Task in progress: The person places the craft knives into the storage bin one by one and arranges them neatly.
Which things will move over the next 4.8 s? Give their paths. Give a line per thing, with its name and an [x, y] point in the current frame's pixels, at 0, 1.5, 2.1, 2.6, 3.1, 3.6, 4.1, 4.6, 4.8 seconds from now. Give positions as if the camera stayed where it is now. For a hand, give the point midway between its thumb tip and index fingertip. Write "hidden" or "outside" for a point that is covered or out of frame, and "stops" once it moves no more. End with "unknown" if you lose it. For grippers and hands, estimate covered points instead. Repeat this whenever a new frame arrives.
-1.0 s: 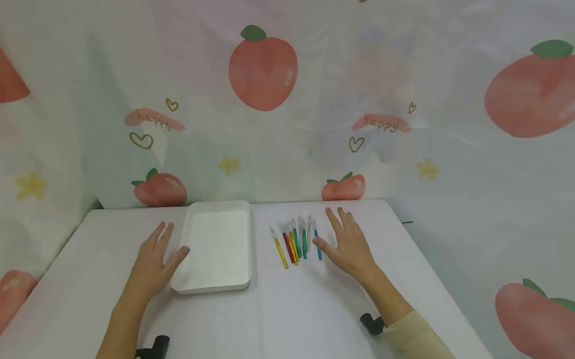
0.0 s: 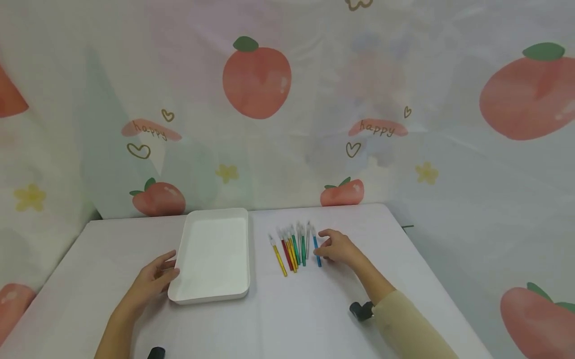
blue craft knife: [316, 248] [315, 245] [294, 243] [270, 242] [247, 243] [229, 249] [212, 252] [206, 256] [202, 257]
right hand: [327, 242] [323, 239] [302, 239] [280, 240] [257, 241] [238, 248] [223, 251] [216, 254] [211, 256]

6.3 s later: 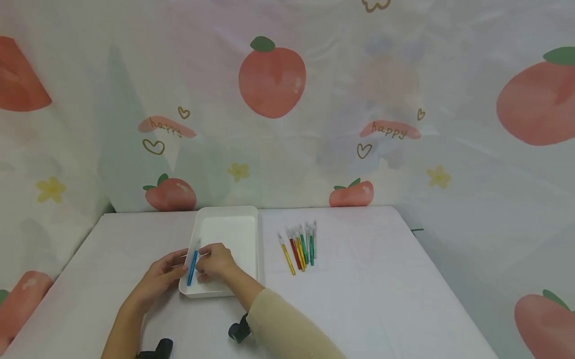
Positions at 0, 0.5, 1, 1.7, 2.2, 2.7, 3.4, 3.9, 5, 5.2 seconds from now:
right hand: [209, 259] [215, 251] [236, 243] [278, 234] [303, 233] [323, 230] [327, 235] stops

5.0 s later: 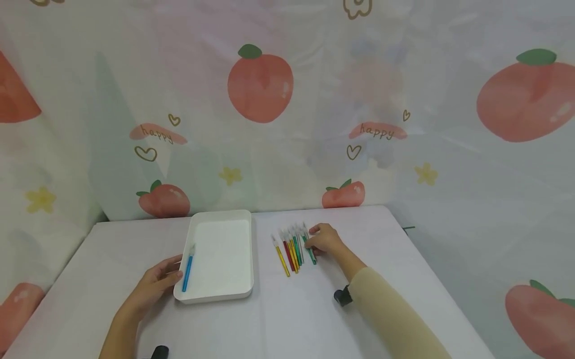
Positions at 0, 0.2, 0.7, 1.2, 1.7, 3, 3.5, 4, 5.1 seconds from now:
silver craft knife: [307, 240] [307, 240] [301, 238] [282, 237] [263, 238] [218, 254] [212, 260] [207, 267] [191, 272]
right hand: [318, 238] [317, 238] [309, 233] [290, 232] [270, 234] [225, 250] [220, 257] [215, 261] [210, 264]

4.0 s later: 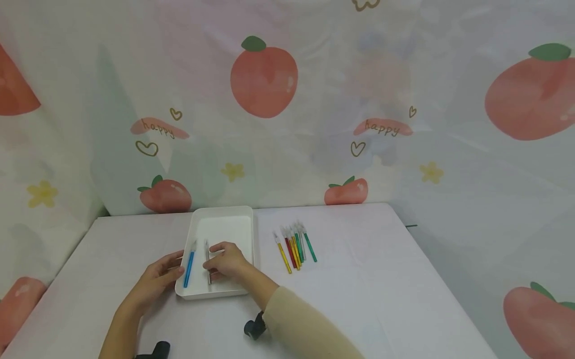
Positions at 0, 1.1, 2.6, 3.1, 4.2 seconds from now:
silver craft knife: [208, 264] [192, 269] stops
right hand: [217, 258] [211, 260] [268, 237] [286, 241] [288, 247]

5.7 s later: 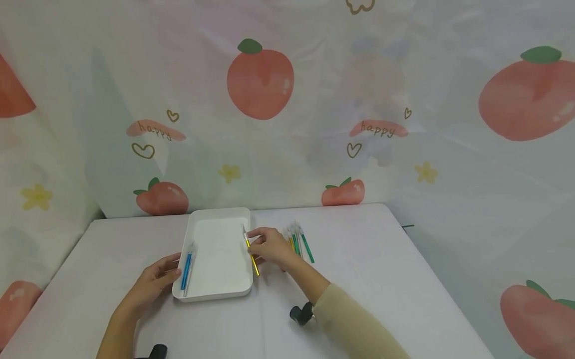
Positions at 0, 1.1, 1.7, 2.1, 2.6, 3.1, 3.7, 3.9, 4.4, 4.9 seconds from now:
gold craft knife: [251, 252] [218, 259] [207, 268] [206, 271] [198, 273] stops
right hand: [258, 243] [227, 250] [217, 259] [216, 264] [213, 264] [216, 259] [234, 249] [243, 245] [271, 238] [283, 239]

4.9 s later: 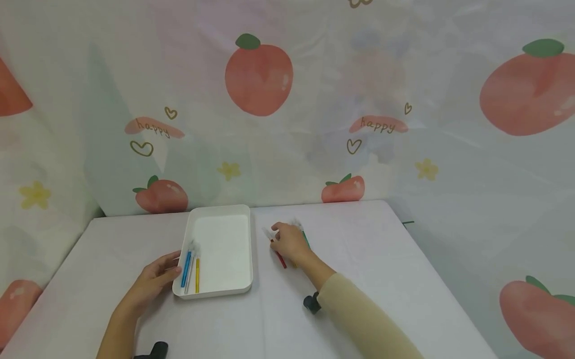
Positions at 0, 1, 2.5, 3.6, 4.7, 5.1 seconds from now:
red craft knife: [275, 248] [275, 252] [247, 244] [217, 254] [205, 268] [197, 270]
right hand: [282, 236] [281, 240] [253, 231] [225, 241] [217, 256] [218, 254]

